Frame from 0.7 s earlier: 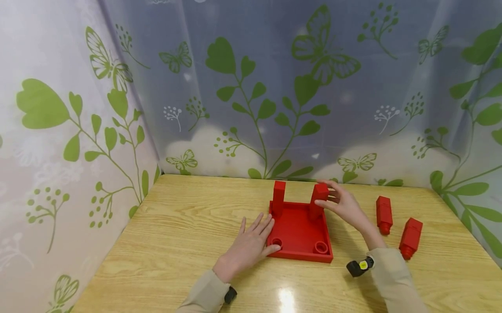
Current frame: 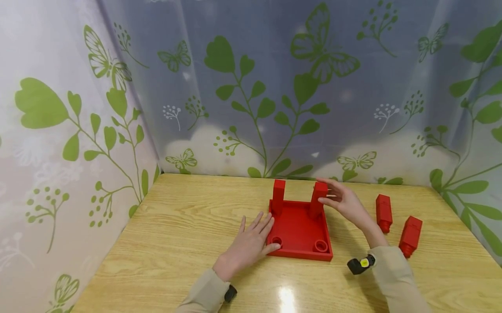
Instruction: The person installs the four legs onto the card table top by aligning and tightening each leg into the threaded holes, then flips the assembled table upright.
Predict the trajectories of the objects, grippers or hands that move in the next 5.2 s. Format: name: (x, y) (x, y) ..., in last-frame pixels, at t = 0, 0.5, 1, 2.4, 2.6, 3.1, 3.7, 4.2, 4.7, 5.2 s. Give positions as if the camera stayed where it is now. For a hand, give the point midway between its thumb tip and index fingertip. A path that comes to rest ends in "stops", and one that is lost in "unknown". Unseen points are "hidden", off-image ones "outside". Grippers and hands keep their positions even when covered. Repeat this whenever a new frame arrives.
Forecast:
red table leg: (384, 213) (384, 213) (384, 213) (383, 213) (384, 213) (381, 214) (377, 210) (369, 203) (348, 200) (317, 201)
right hand: (314, 188) (314, 188) (315, 189) (374, 195) (375, 197) (371, 202) (366, 196) (362, 192) (342, 190) (314, 194)

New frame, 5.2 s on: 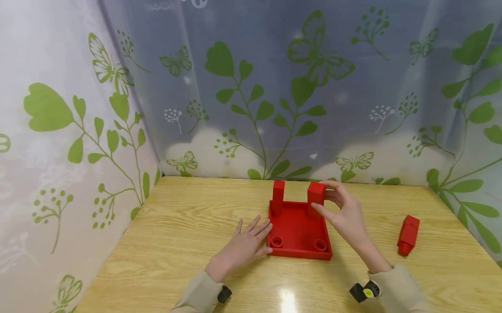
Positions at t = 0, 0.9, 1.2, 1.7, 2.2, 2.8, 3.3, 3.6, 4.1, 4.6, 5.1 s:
red table leg: (315, 200) (278, 225) (278, 227) stops
right hand: (313, 193) (277, 214) (277, 216) (277, 219) (276, 218) (274, 219) (270, 219) (272, 220) (273, 222) (269, 223) (275, 220)

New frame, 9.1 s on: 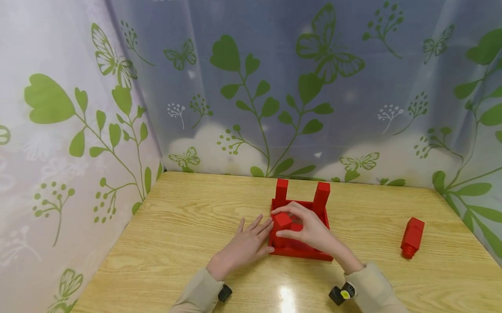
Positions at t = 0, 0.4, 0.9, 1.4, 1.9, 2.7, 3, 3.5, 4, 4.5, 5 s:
red table leg: (412, 237) (412, 237) (412, 237) (412, 237) (412, 237) (412, 237) (412, 237) (412, 237) (411, 237) (410, 238) (404, 224)
right hand: (273, 221) (276, 220) (278, 220) (277, 220) (278, 220) (344, 205) (389, 204) (412, 215) unknown

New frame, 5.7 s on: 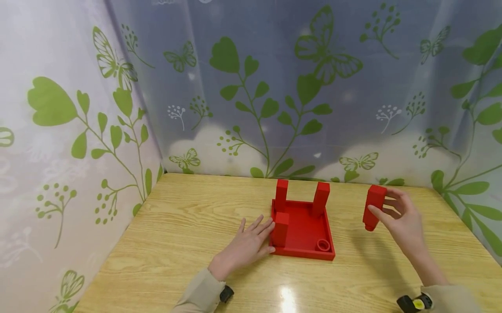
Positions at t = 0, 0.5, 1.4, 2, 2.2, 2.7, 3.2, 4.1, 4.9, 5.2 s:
red table leg: (373, 208) (349, 213) (328, 229) (328, 233) stops
right hand: (369, 197) (346, 204) (325, 218) (322, 224) (322, 223) (320, 222) (320, 219) (317, 222) (324, 221) (318, 222)

